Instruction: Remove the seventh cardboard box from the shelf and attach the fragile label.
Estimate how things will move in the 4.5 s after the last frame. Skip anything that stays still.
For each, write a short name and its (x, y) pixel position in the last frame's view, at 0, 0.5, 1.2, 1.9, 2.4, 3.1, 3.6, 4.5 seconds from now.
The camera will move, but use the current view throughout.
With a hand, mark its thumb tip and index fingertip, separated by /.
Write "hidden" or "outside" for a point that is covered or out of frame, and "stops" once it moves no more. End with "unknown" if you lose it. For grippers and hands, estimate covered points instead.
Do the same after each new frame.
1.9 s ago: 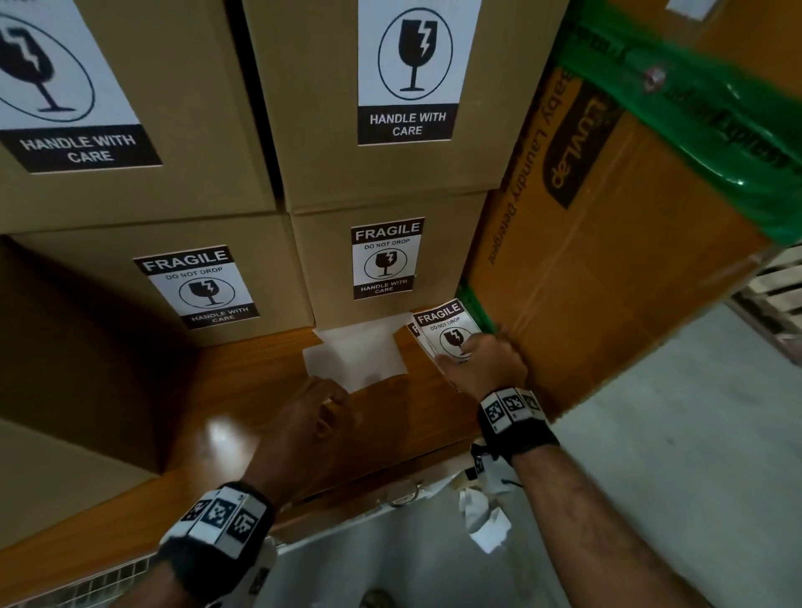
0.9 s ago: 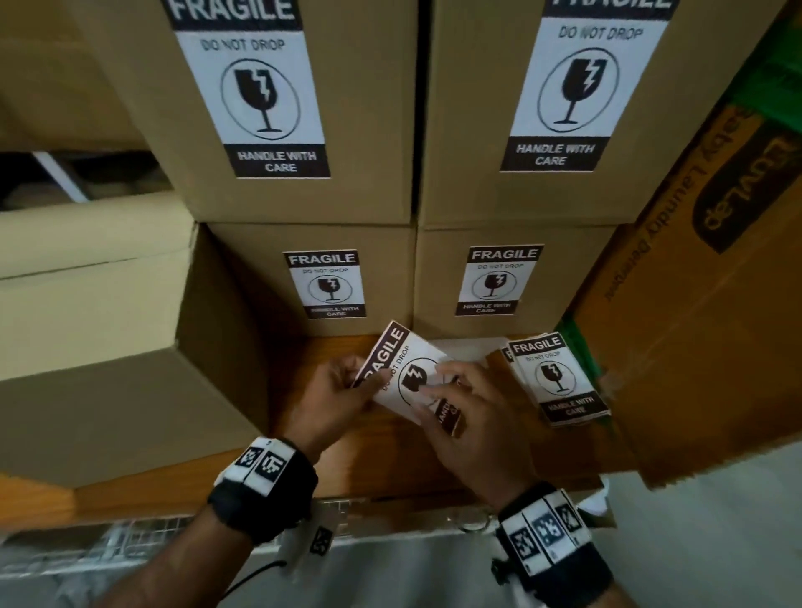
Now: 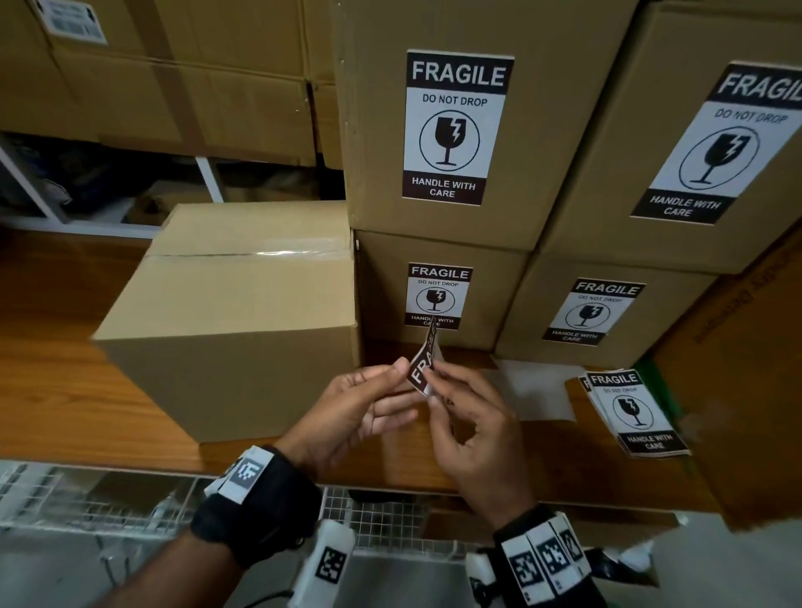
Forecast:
fragile label: (429, 370) (423, 372) (428, 369) (427, 368) (427, 403) (461, 444) (521, 388) (594, 400)
white label backing paper: hidden hidden hidden hidden hidden (434, 387) (465, 381) (509, 396)
left hand: (404, 365)/(426, 371) (402, 373)/(418, 375) (403, 367)/(414, 374) (399, 367)/(414, 375) (401, 372)/(410, 381) (435, 383)/(435, 388) (430, 357)/(427, 364) (469, 353)/(420, 354)
right hand: (433, 403)/(427, 371) (427, 404)/(427, 371) (426, 401)/(426, 371) (422, 400)/(421, 372) (436, 387)/(436, 375) (463, 401)/(453, 382) (555, 407)/(547, 396) (645, 430)/(645, 416)

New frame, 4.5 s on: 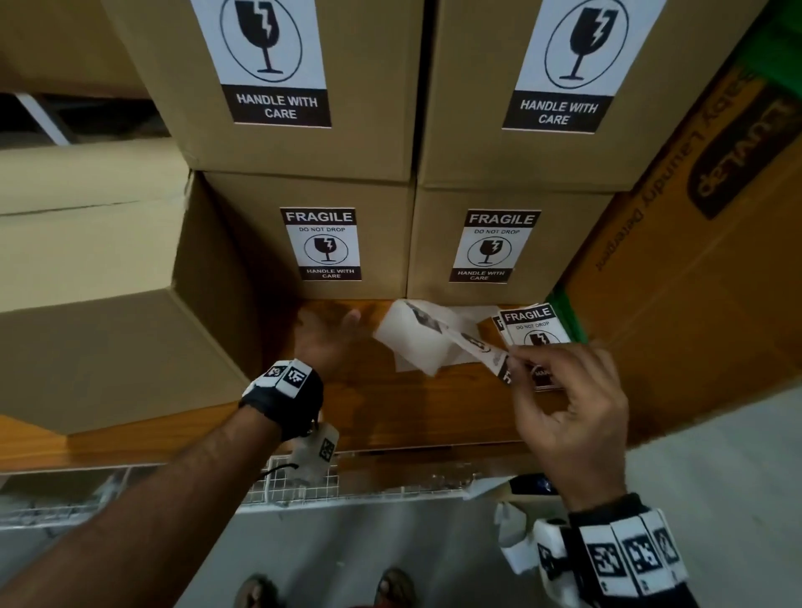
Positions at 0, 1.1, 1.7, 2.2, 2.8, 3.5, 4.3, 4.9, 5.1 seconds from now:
fragile label: (467, 341) (91, 466) (80, 405) (85, 389) (98, 378) (85, 379) (58, 384) stops
small taped cardboard box: (113, 288) (113, 288) (113, 288) (113, 288) (113, 288) (113, 288) (70, 288) stops
left hand: (363, 303)/(320, 310) (37, 463)/(33, 476) outside/(5, 409) (19, 400)/outside (39, 390)/(10, 389) (38, 369)/outside outside outside outside
right hand: (515, 368)/(517, 352) (112, 426)/(81, 355) (115, 404)/(127, 391) (122, 388)/(137, 379) (129, 376)/(151, 374) (124, 376)/(143, 369) (59, 341)/(90, 278) (108, 319)/(97, 274) (138, 340)/(74, 286)

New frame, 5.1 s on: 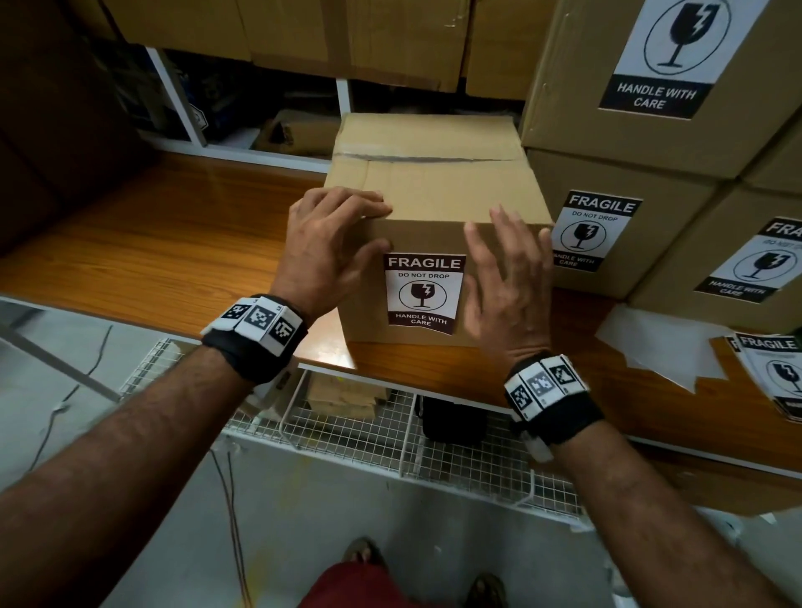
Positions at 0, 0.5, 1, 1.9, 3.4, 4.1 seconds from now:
fragile label: (424, 292) (425, 288) (424, 282) (426, 272) (427, 278) (416, 190)
small taped cardboard box: (432, 222) (436, 220) (434, 218) (433, 212) (428, 210) (422, 207)
left hand: (383, 247)/(382, 209) (397, 256)/(381, 215) (386, 242)/(381, 210) (360, 199)/(379, 208) (386, 230)/(379, 211) (385, 229)/(380, 201)
right hand: (475, 275)/(477, 219) (461, 350)/(436, 305) (444, 316)/(401, 283) (420, 312)/(378, 284) (421, 333)/(386, 316) (477, 313)/(470, 293)

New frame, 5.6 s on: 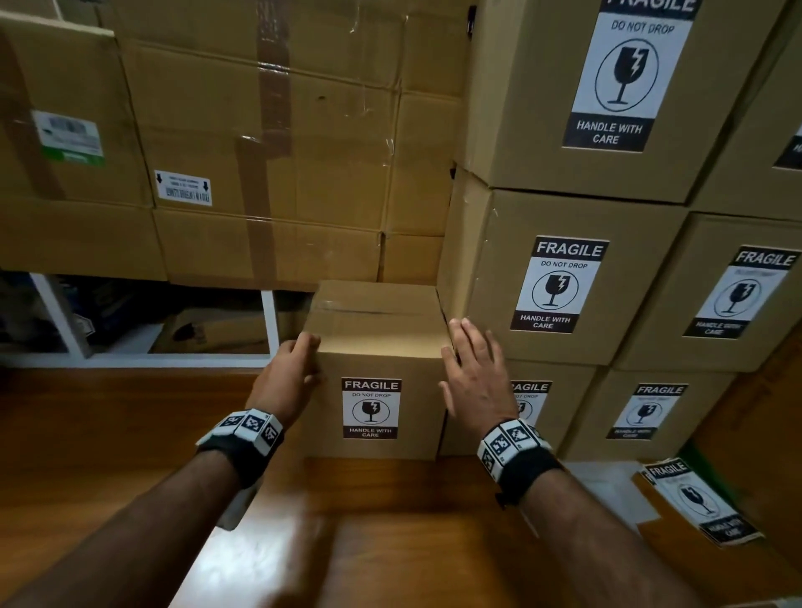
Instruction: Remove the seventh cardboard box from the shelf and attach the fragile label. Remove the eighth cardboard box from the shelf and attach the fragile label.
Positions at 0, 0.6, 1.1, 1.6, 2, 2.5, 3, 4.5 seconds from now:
small taped cardboard box: (376, 364) (384, 334) stops
small taped cardboard box: hidden hidden outside outside outside outside outside (209, 509)
left hand: (316, 380)/(316, 339) (306, 380)/(289, 338) outside unknown
right hand: (445, 390)/(452, 348) (360, 390)/(371, 361) (100, 434)/(98, 396) outside unknown

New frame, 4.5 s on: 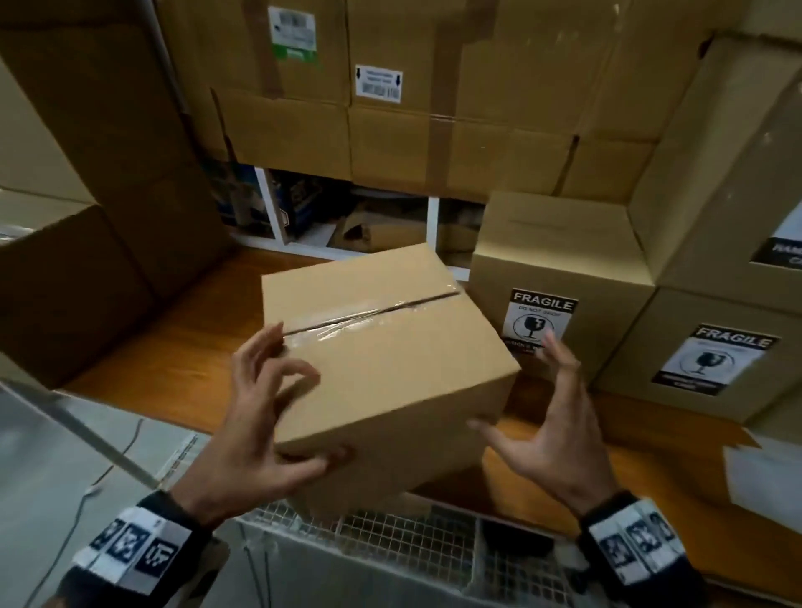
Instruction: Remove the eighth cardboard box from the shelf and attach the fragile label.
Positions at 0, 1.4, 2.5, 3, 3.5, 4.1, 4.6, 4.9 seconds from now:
small taped cardboard box: (382, 376) (612, 416) (639, 430) stops
left hand: (340, 465)/(318, 371) (533, 448)/(515, 374) outside outside outside outside outside outside
right hand: (474, 431)/(537, 336) (753, 506)/(786, 432) outside outside outside outside outside outside

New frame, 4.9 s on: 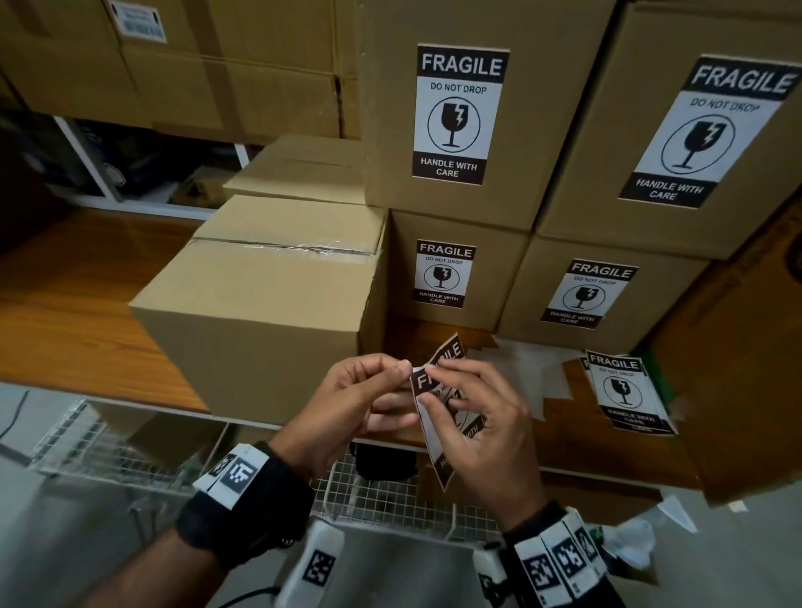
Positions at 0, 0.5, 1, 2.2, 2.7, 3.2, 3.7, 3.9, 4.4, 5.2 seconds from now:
fragile label: (445, 409) (436, 421) (437, 425) (454, 438) (450, 429) (454, 425) (403, 423) (355, 412) (245, 410) (280, 395)
left hand: (405, 367)/(420, 376) (402, 379)/(419, 389) (419, 376)/(428, 393) (441, 388)/(451, 395) (447, 389)/(454, 405) (454, 385)/(462, 402) (389, 367)/(404, 386) (345, 360)/(360, 378) (269, 350)/(282, 360) (267, 341)/(275, 360)
right hand: (427, 400)/(430, 369) (421, 409)/(421, 376) (430, 409)/(429, 367) (453, 417)/(453, 388) (455, 413)/(453, 393) (462, 411)/(470, 394) (405, 397)/(413, 370) (364, 388)/(367, 355) (280, 381)/(279, 340) (325, 370)/(324, 367)

